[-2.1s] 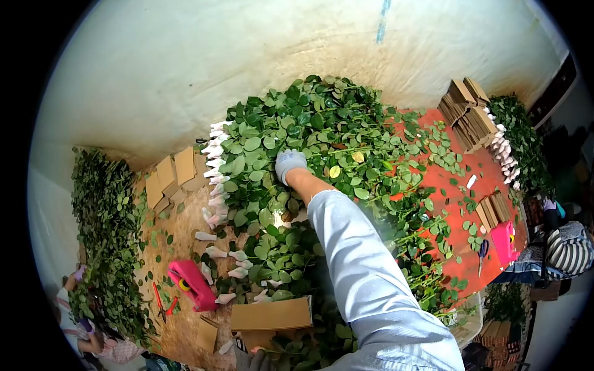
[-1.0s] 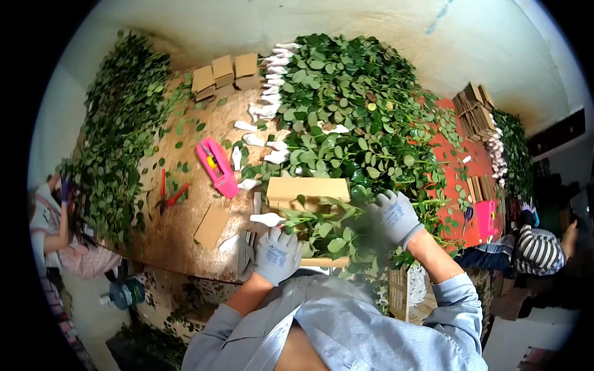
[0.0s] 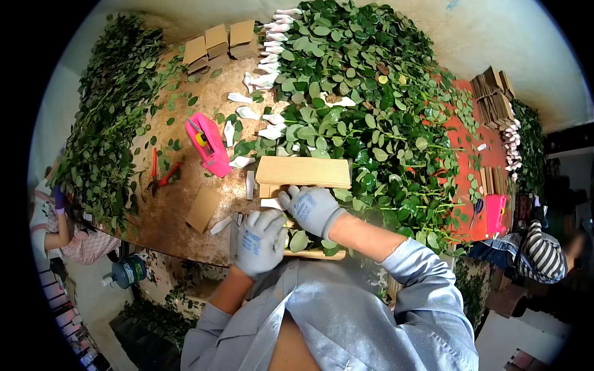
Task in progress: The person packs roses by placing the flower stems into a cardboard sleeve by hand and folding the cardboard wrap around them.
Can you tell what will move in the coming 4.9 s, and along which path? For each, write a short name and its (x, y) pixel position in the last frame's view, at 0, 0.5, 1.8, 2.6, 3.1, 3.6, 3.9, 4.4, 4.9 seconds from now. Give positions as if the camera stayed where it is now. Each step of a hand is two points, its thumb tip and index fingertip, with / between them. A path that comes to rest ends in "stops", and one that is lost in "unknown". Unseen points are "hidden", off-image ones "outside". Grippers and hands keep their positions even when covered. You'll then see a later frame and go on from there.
long-stemmed rose: hidden hidden hidden hidden (329, 65) (375, 35) (399, 40) (363, 166) (352, 201)
white foam bud net: hidden hidden hidden hidden hidden (289, 21) (280, 79) (273, 179) (279, 191)
left hand: (283, 232)/(284, 221) (257, 208)/(258, 205) (276, 240)/(285, 217) (274, 245)/(278, 225) (273, 249)/(275, 224) (280, 231)/(287, 212) (279, 236)/(286, 219) stops
right hand: (296, 209)/(288, 196) (298, 204)/(291, 192) (295, 214)/(289, 195) (322, 59)/(322, 55) (322, 62)/(320, 59) (365, 36)/(363, 26) (390, 47)/(379, 31) (365, 174)/(365, 167) (346, 215)/(345, 198)

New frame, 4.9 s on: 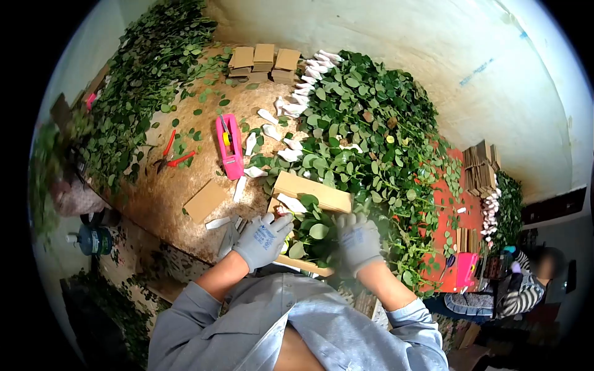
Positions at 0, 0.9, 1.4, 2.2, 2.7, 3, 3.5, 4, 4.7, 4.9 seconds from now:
long-stemmed rose: (351, 225) (331, 221) (332, 217) (333, 218) hidden hidden hidden hidden hidden hidden
white foam bud net: (291, 203) (289, 201) (291, 205) hidden hidden hidden hidden (241, 250) (240, 222) (240, 213)
left hand: (281, 240)/(289, 227) (276, 205)/(277, 201) (275, 210)/(276, 206) (267, 233)/(269, 223) (291, 236)/(297, 215) (249, 214)/(248, 203) (221, 234)/(217, 223) (240, 254)/(237, 247) (255, 254)/(242, 236) (240, 215)/(237, 206)
right hand: (343, 236)/(346, 222) (305, 213)/(306, 208) (306, 213)/(305, 206) (304, 228)/(300, 205) (348, 235)/(355, 223) (357, 233)/(365, 221) (304, 249)/(307, 236) stops

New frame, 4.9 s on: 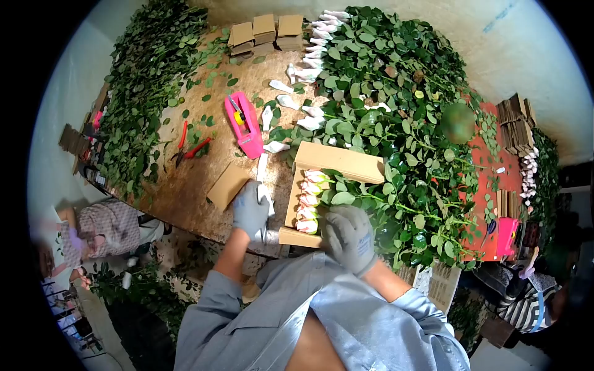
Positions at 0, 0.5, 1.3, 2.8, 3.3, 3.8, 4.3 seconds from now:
white foam bud net: (264, 194) (251, 197) (233, 201) hidden hidden hidden hidden
left hand: (263, 197)/(259, 187) (258, 165)/(256, 153) (242, 205)/(231, 189) (207, 257)/(201, 248) (325, 223)/(333, 202) (320, 210)/(329, 190) (319, 209)/(324, 190)
right hand: (331, 229)/(331, 216) (334, 229)/(338, 218) (334, 225)/(340, 215) (340, 217)/(346, 209) (381, 246)/(386, 238) (401, 266)/(399, 258) (380, 236)/(392, 219)

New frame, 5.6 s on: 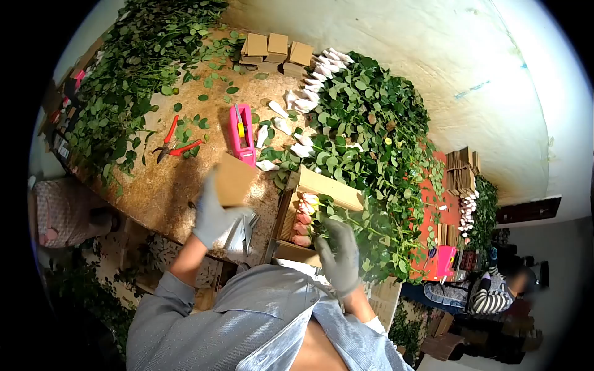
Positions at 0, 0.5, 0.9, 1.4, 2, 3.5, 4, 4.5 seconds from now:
small cardboard divider: (234, 181) (320, 223) (316, 224) (312, 223) (314, 215) (316, 207) (321, 207) hidden
left hand: (247, 211)/(222, 168) (291, 211)/(296, 200) (311, 231)/(319, 210) (304, 238)/(305, 215) (300, 233)/(308, 213) (305, 253)/(314, 239) stops
right hand: (319, 242)/(328, 224) (325, 217)/(323, 217) (317, 217)/(324, 221) (311, 223)/(317, 201) (311, 260)/(319, 237) (322, 220)/(323, 217) (332, 171)/(333, 168) (338, 214)/(336, 203)

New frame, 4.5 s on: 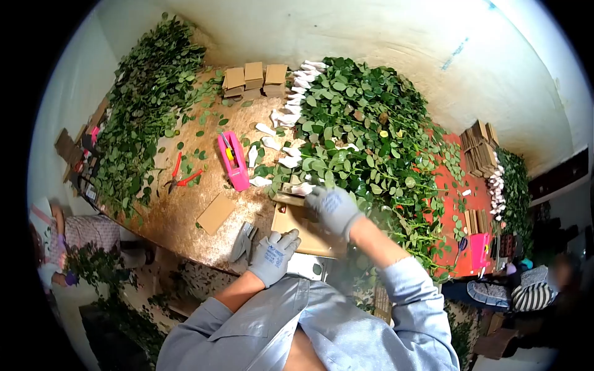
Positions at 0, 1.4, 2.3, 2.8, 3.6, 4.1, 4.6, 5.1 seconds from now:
grey metal stapler: (244, 242) (245, 240) (253, 251) (232, 250) (266, 225) (256, 223) (269, 198) (272, 203)
left hand: (289, 255)/(297, 242) (251, 259)/(235, 232) (251, 276)/(261, 250) (226, 272)/(239, 272) (261, 237)/(258, 227) (244, 224)/(248, 213) (260, 190)/(261, 186) (262, 196)/(263, 193)
right hand: (313, 212)/(310, 201) (311, 250)/(293, 221) (295, 246)/(288, 223) (300, 243)/(290, 222) (300, 241)/(296, 222) (303, 232)/(304, 223) (301, 230)/(305, 220) (303, 230)/(310, 221)

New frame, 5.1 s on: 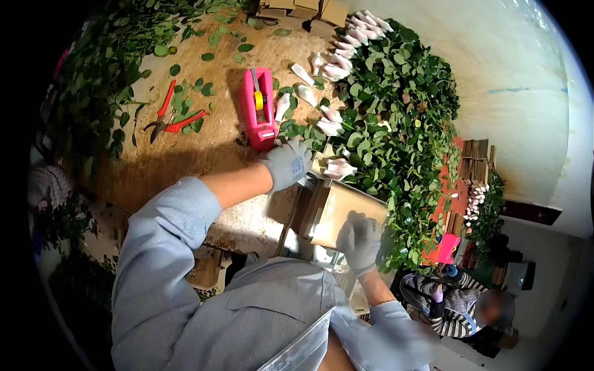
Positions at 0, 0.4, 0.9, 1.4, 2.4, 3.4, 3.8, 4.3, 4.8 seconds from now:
cardboard wrap sleeve: (345, 219) (344, 216) (349, 220) (355, 225) (347, 216) (349, 218) (349, 217) (362, 230) (358, 225)
grey metal stapler: (305, 180) (287, 237) (287, 231) (332, 227) (392, 248) (380, 241) (393, 248) (336, 256) (260, 209)
left hand: (296, 169)/(295, 165) (273, 228)/(273, 221) (280, 233)/(282, 229) (336, 251)/(330, 238) (336, 251)/(359, 236) (337, 253)/(363, 236) (338, 251)/(361, 235) (341, 240)/(351, 225) (259, 208)/(261, 190)
right hand: (348, 227)/(357, 218) (349, 228)/(356, 218) (350, 233)/(356, 220) (352, 254)/(369, 224) (398, 264)/(394, 251) (385, 259)/(385, 246) (395, 267)/(398, 255) (364, 256)/(387, 240) (396, 240)/(398, 238)

